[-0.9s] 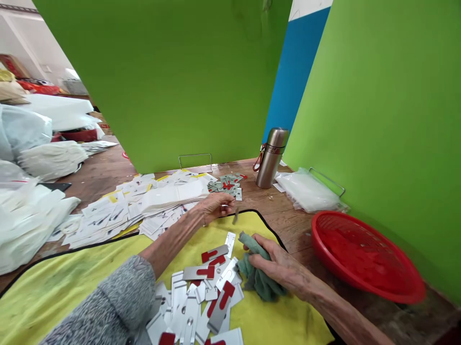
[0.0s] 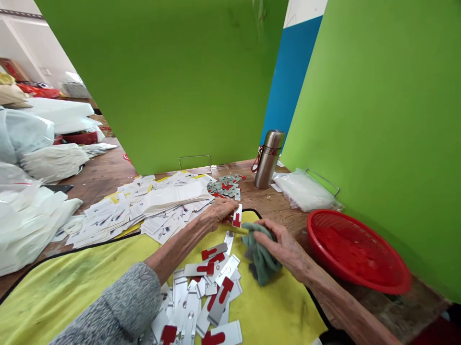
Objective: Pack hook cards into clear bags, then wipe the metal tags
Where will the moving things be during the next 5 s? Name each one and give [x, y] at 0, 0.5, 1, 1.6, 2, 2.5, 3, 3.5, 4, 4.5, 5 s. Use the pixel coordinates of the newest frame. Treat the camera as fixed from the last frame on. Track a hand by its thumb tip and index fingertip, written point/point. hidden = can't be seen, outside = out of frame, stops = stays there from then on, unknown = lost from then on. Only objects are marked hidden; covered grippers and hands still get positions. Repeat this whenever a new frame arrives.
green wiping cloth: [261, 253] [259, 248] [263, 268] [261, 272] [260, 243] [256, 233] [262, 259] [259, 263] [258, 255] [247, 235] [259, 260]
metal tag with red tab: [237, 216] [240, 218] [223, 275] hidden hidden hidden hidden hidden hidden hidden hidden
metal tag with red tab: hidden hidden hidden hidden [227, 204] [237, 223] [215, 293] stops
metal tag with red tab: hidden hidden hidden hidden hidden hidden hidden hidden [221, 197] [231, 215] [221, 263]
left hand: [239, 208]/[237, 212] [237, 212]/[236, 212] [232, 238]/[228, 249] [224, 197]/[226, 198] [223, 193]/[224, 200] [231, 210]/[232, 216] [230, 236]/[219, 253] [217, 198]/[222, 201] [219, 190]/[220, 192] [234, 212]/[231, 214] [230, 236]/[222, 249]
right hand: [253, 231]/[249, 228] [252, 233]/[247, 238] [245, 241]/[255, 254] [242, 246]/[249, 257] [250, 223]/[247, 223] [250, 223]/[245, 229] [243, 235]/[248, 245] [241, 242]/[247, 252] [246, 236]/[249, 238] [245, 234]/[237, 231] [239, 236]/[247, 250]

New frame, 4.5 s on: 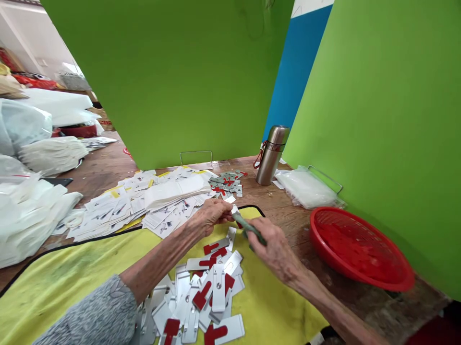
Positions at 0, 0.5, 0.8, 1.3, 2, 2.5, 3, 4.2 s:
green wiping cloth: [251, 231] [263, 256] [260, 261] [263, 244] [236, 207] [256, 255] [263, 266] [261, 233]
metal tag with red tab: [235, 211] [224, 258] [195, 317] stops
metal tag with red tab: hidden hidden hidden [230, 204] [232, 199] [243, 230] [219, 282] [219, 282]
metal tag with red tab: hidden hidden hidden hidden hidden hidden [221, 196] [231, 208]
left hand: [237, 208]/[235, 210] [234, 232]/[226, 245] [231, 202]/[233, 200] [233, 198]/[233, 201] [232, 199]/[231, 200] [242, 224]/[236, 229] [222, 199]/[218, 199] [234, 205]/[230, 205]
right hand: [249, 230]/[241, 226] [244, 232]/[251, 245] [243, 237]/[249, 246] [253, 223]/[251, 223] [240, 218]/[230, 206] [239, 231]/[239, 239] [245, 242]/[253, 251] [252, 215]/[248, 214]

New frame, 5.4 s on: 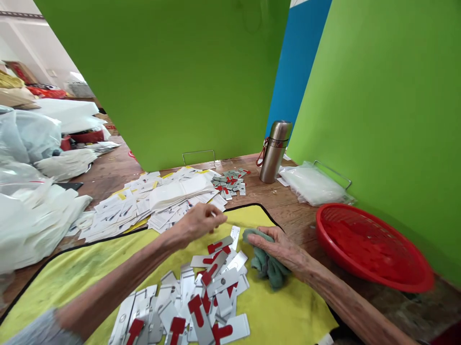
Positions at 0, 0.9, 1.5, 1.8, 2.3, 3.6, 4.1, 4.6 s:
green wiping cloth: [267, 259] [264, 253] [234, 206] [254, 220] [265, 248] [265, 255] [268, 229] [265, 221]
metal tag with red tab: hidden [227, 199] [237, 205] [244, 209] [228, 240] hidden hidden hidden
metal tag with red tab: hidden hidden hidden hidden hidden hidden [241, 198] [248, 206]
left hand: [230, 216]/[224, 223] [229, 192]/[229, 193] [234, 198]/[232, 199] [244, 201]/[240, 202] [240, 222]/[232, 231] [239, 183]/[235, 181] [243, 193]/[242, 194] [246, 199]/[245, 201]
right hand: [245, 233]/[253, 244] [248, 232]/[253, 237] [237, 217]/[230, 212] [250, 201]/[248, 212] [245, 225]/[256, 237] [248, 233]/[259, 244] [257, 211]/[254, 211] [259, 210]/[254, 213]

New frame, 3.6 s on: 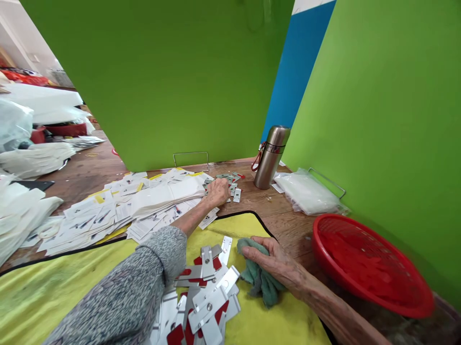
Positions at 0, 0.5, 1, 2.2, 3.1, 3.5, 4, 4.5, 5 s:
green wiping cloth: [259, 273] [262, 240] [260, 231] [265, 273] [259, 239] [254, 256] [264, 272] [262, 268] [234, 219]
metal tag with red tab: hidden [235, 205] [242, 215] [211, 277] hidden hidden hidden hidden hidden
metal tag with red tab: hidden hidden hidden hidden [238, 214] [235, 229] [210, 243] stops
metal tag with red tab: hidden hidden hidden hidden hidden hidden hidden [214, 172] [225, 204]
left hand: [233, 188]/[229, 185] [237, 199]/[236, 201] [240, 207]/[239, 209] [226, 192]/[231, 192] [234, 204]/[234, 211] [236, 218]/[234, 230] [230, 199]/[227, 195] [217, 188]/[222, 190] [227, 213]/[230, 215]
right hand: [241, 247]/[253, 259] [252, 222]/[249, 220] [254, 220]/[248, 223] [247, 244]/[253, 255] [252, 227]/[245, 230] [237, 230]/[243, 248] [244, 250]/[253, 259] [248, 253]/[253, 256] [239, 234]/[225, 215]

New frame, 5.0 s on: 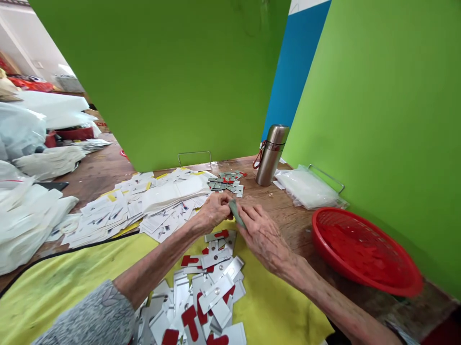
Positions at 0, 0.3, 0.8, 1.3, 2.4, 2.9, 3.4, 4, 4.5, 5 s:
green wiping cloth: [237, 214] [255, 234] [283, 237] [277, 247] stops
metal tag with red tab: [228, 200] [239, 229] [207, 298] hidden hidden hidden hidden hidden hidden hidden
small bunch of metal tags: hidden hidden hidden hidden hidden [236, 193] [236, 188] [191, 205] [196, 207] [182, 202]
left hand: [231, 208]/[233, 209] [238, 211]/[236, 216] [186, 221]/[181, 231] [156, 217]/[152, 222] [152, 218]/[151, 222] [150, 219]/[150, 222] [181, 202]/[179, 210] [198, 205]/[199, 198] [198, 207]/[199, 202] [185, 202]/[181, 199]
right hand: [242, 226]/[229, 209] [245, 223]/[244, 227] [266, 223]/[279, 236] [239, 190]/[243, 193] [227, 183]/[230, 179] [221, 180]/[224, 177] [224, 175]/[226, 174] [182, 198]/[193, 199] [191, 196]/[200, 205] [225, 200]/[228, 196]

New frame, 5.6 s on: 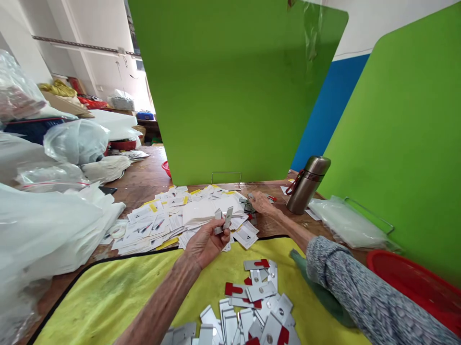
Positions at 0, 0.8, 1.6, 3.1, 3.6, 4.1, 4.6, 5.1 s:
green wiping cloth: [320, 289] [320, 289] [320, 289] outside outside outside outside outside
small bunch of metal tags: [223, 221] [225, 226] outside outside outside stops
left hand: [226, 221]/[222, 220] [236, 222]/[230, 219] outside outside outside outside outside outside

